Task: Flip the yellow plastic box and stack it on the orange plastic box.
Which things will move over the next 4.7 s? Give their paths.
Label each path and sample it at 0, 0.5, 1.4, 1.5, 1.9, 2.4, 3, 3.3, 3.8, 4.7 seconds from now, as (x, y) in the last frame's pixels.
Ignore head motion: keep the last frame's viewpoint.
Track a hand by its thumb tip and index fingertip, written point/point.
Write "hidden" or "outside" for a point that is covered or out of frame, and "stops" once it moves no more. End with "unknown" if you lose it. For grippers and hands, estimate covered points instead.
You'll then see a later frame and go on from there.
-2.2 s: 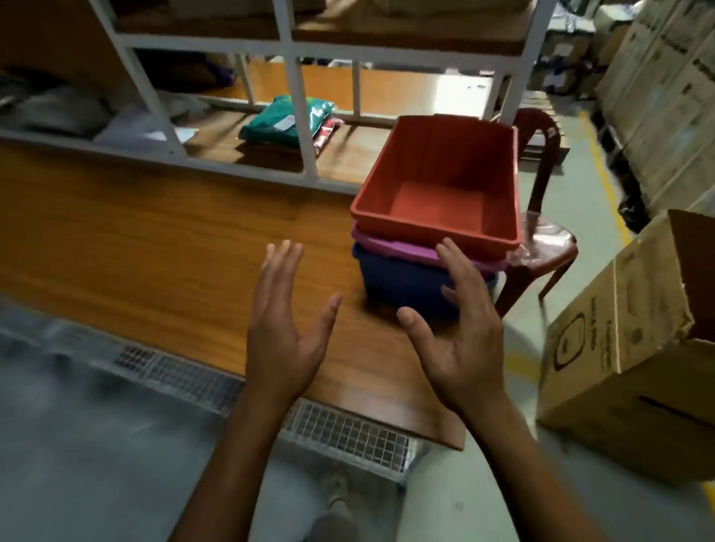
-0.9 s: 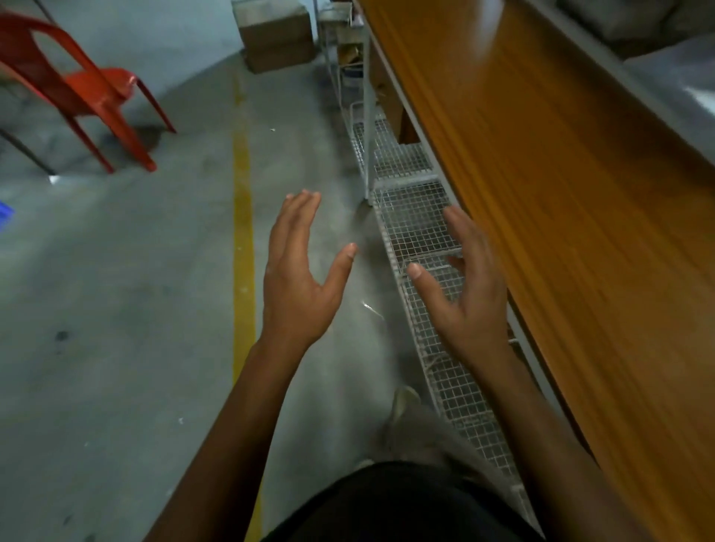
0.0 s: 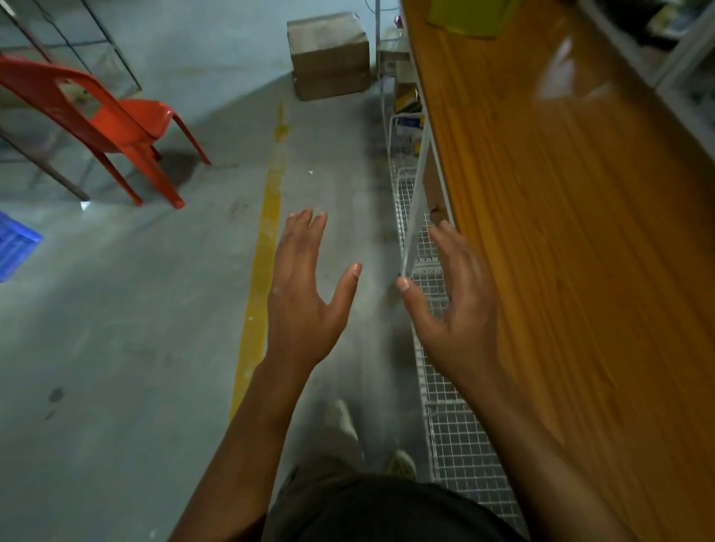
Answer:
yellow plastic box: (471, 16) (471, 16) (471, 16) (471, 16) (471, 16) (484, 7) outside outside outside (513, 18)
left hand: (352, 261)/(318, 214) (289, 106)/(272, 84) outside outside outside outside outside outside outside outside
right hand: (405, 277)/(433, 226) (345, 107)/(365, 87) outside outside outside outside outside outside outside outside

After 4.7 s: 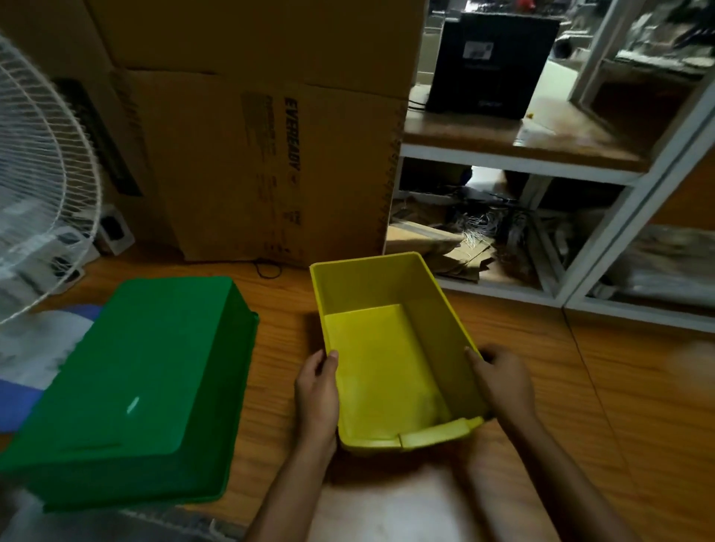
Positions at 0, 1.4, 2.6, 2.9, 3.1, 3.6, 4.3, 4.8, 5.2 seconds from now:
yellow plastic box: (393, 352) outside hidden hidden hidden hidden hidden hidden hidden
left hand: (334, 356)/(340, 353) outside unknown

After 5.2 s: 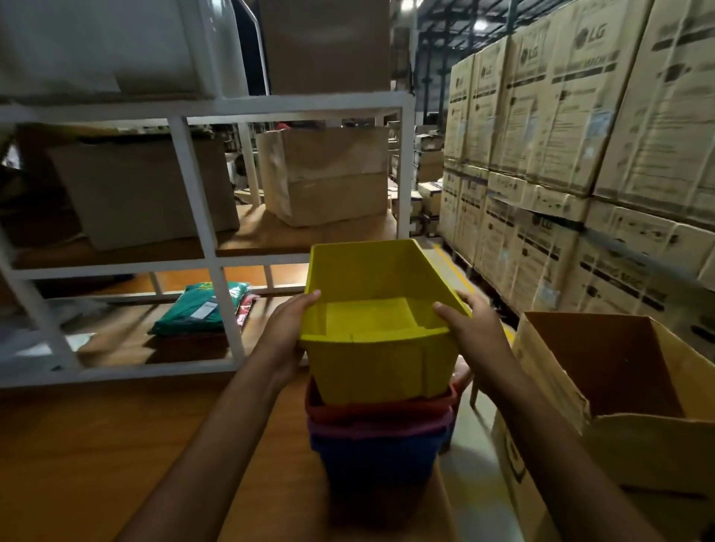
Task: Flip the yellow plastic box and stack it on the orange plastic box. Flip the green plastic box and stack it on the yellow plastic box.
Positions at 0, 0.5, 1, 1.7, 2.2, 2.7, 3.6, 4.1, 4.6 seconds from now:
yellow plastic box: (380, 322) (369, 334) (366, 338) (352, 383) hidden hidden hidden hidden hidden
left hand: (320, 289)/(331, 289) (320, 314)/(326, 316) (325, 335)/(323, 331) outside unknown
right hand: (436, 299)/(447, 287) (417, 324)/(431, 314) (410, 344)/(431, 336) outside/(267, 498) outside unknown

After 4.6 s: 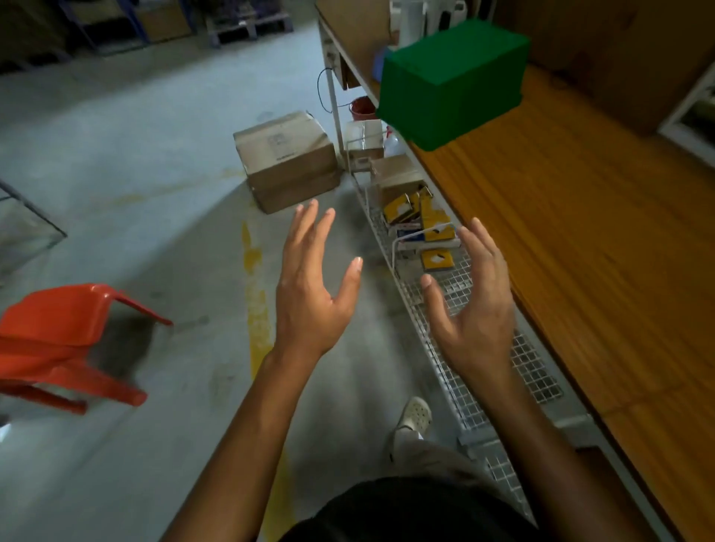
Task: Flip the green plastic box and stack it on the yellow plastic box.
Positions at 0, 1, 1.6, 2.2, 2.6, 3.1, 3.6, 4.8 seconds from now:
green plastic box: (452, 82) (443, 74) (487, 100) (548, 91) (550, 87) (532, 81) (521, 103) (611, 129)
left hand: (354, 254)/(327, 212) (437, 27)/(433, 14) (481, 51)/(487, 62) (504, 68)/(506, 67) (549, 25)/(554, 24) outside/(545, 12) (498, 61)/(500, 66) (579, 59)/(580, 77)
right hand: (427, 273)/(460, 228) (475, 47)/(505, 43) (516, 66)/(525, 69) (574, 6)/(614, 15) (592, 27)/(611, 12) (561, 63)/(572, 43) (564, 99)/(608, 62) (594, 133)/(624, 138)

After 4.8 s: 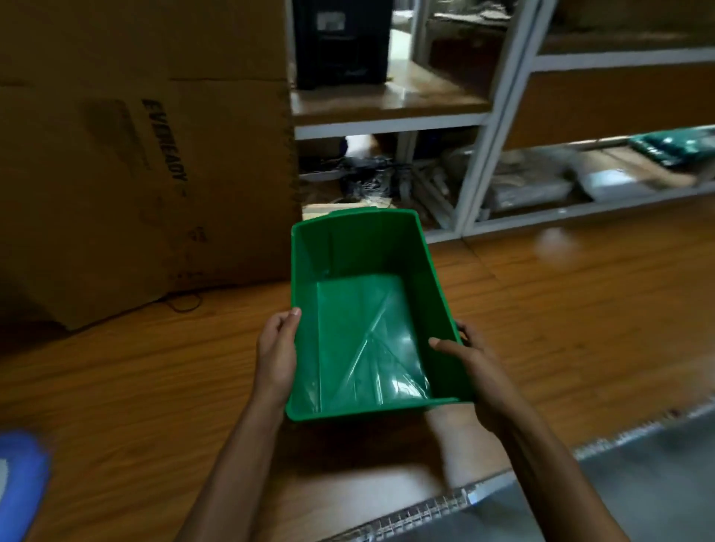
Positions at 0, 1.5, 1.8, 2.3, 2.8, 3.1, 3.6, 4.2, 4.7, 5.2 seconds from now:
green plastic box: (372, 315) outside outside outside outside outside outside outside outside outside
left hand: (296, 310)/(309, 315) outside outside outside outside outside outside outside outside outside
right hand: (429, 344)/(434, 323) outside outside outside outside outside outside outside outside outside

